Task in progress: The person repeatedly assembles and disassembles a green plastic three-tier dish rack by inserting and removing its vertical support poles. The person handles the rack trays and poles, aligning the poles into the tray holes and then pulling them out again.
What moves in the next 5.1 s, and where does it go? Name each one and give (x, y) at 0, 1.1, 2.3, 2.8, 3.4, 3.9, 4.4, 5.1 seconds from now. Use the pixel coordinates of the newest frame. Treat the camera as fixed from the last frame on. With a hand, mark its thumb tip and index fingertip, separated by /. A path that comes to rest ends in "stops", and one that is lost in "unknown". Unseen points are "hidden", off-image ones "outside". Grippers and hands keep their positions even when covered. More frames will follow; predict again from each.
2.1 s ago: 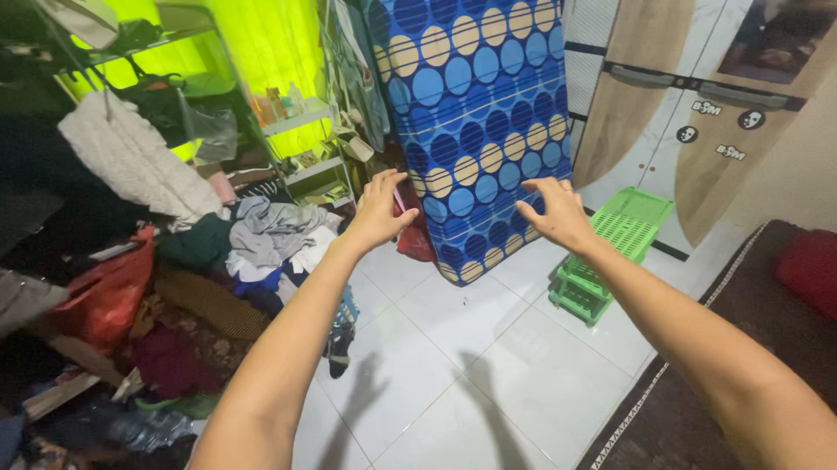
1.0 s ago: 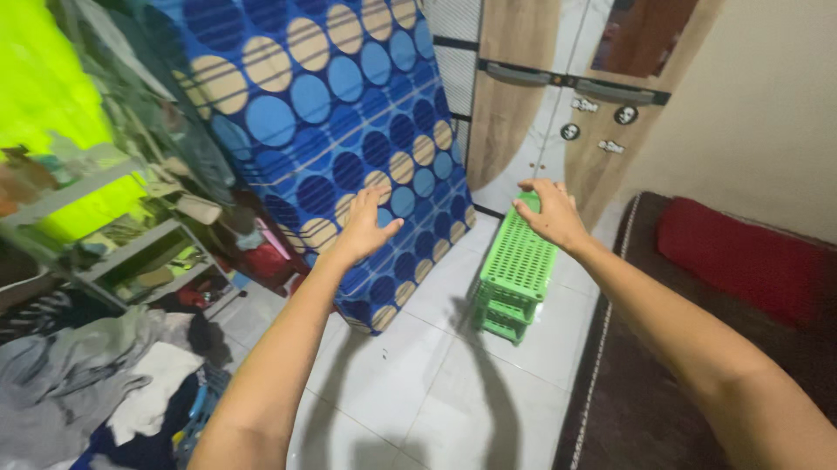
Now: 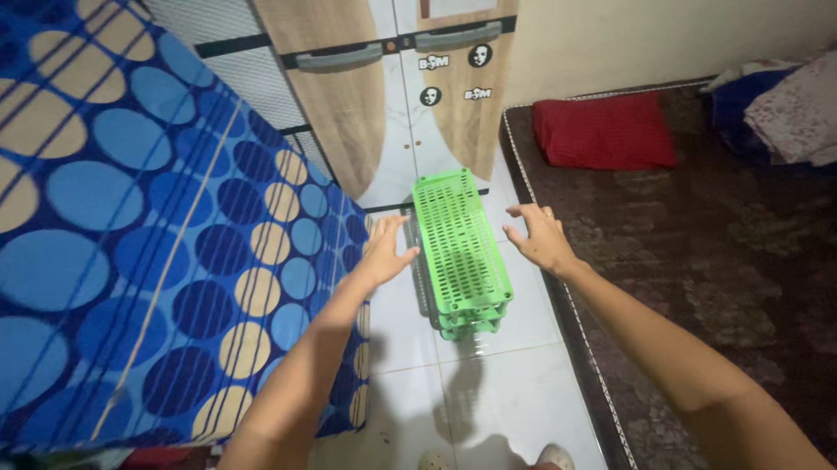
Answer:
green plastic three-tier rack: (462, 255) (453, 251) (456, 263) (456, 263) (457, 261) (433, 259) (437, 260) (454, 262)
left hand: (416, 251)/(403, 217) (442, 278)/(440, 263) (432, 301)/(432, 288) (435, 299)/(440, 293) (432, 292)/(441, 292) (398, 284)/(406, 285) (396, 282)/(405, 282) (389, 280)/(390, 269)
right hand: (506, 230)/(510, 212) (486, 259)/(487, 249) (441, 312)/(434, 297) (441, 311)/(434, 297) (443, 310)/(435, 295) (461, 306)/(455, 292) (457, 314)/(451, 299) (428, 318)/(430, 307)

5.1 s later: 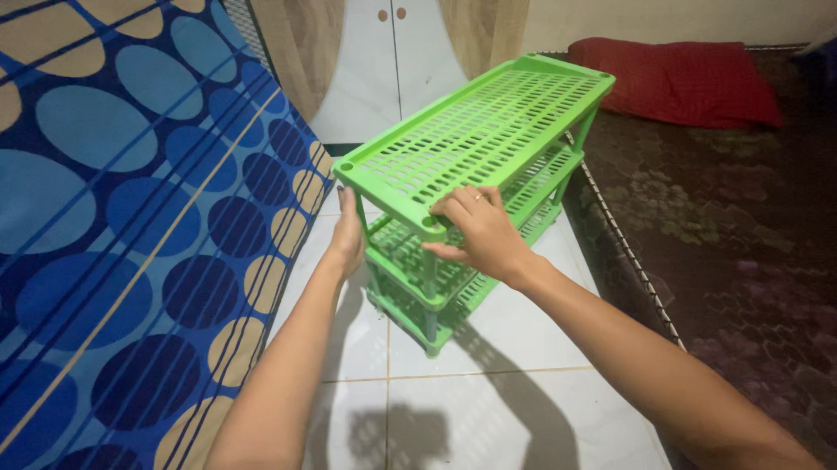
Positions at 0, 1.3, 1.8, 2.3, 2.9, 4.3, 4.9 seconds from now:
green plastic three-tier rack: (471, 183) (493, 178) (484, 178) (466, 182) (473, 187) (432, 200) (425, 200)
left hand: (348, 189)/(354, 184) (416, 202)/(446, 215) (395, 201)/(433, 226) (336, 190)/(370, 232) (299, 179)/(340, 201) (369, 163)/(316, 177) (400, 159)/(333, 171)
right hand: (430, 248)/(437, 215) (443, 206)/(436, 175) (446, 215)/(440, 177) (478, 182)/(472, 153) (499, 179)/(496, 155) (520, 207)/(501, 155) (545, 218)/(513, 172)

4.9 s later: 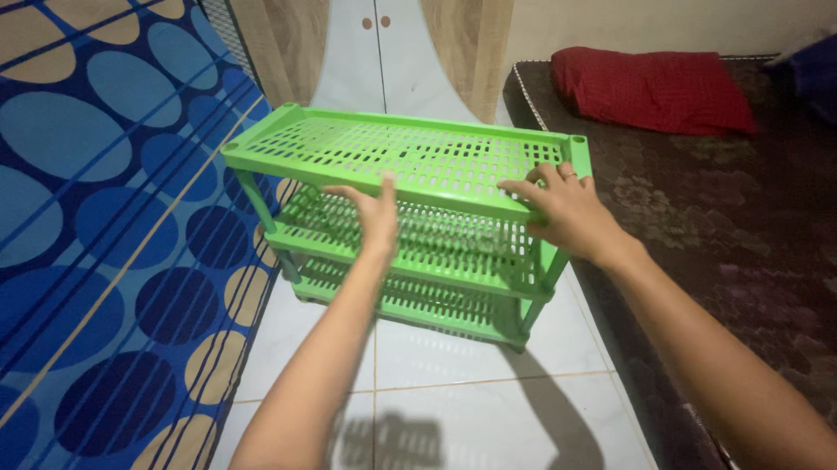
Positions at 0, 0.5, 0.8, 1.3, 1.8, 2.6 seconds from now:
green plastic three-tier rack: (412, 215) (405, 219) (418, 222) (430, 225) (441, 215) (465, 213)
left hand: (387, 173)/(319, 186) (453, 204)/(373, 199) (430, 208)/(363, 192) (401, 202)/(353, 169) (412, 219)/(451, 221) (456, 209)/(491, 221)
right hand: (531, 232)/(498, 187) (497, 252)/(467, 197) (485, 275)/(468, 221) (484, 289)/(458, 242) (465, 268)/(451, 225) (488, 233)/(487, 188)

